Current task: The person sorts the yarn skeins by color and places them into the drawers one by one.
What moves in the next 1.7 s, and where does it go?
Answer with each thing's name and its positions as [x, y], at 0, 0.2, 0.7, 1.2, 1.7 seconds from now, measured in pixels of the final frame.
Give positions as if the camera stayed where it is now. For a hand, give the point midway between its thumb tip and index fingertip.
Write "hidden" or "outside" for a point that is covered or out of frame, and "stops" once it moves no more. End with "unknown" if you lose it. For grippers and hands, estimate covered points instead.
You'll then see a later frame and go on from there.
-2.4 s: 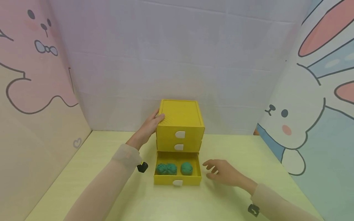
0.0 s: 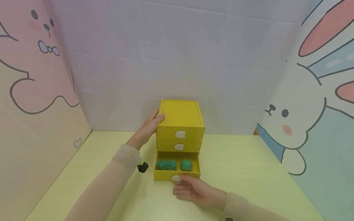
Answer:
yellow drawer with white handle: [177, 169] [177, 168] [177, 163] [178, 159] hidden
right hand: [176, 180] [176, 176] [176, 169] [177, 163] unknown

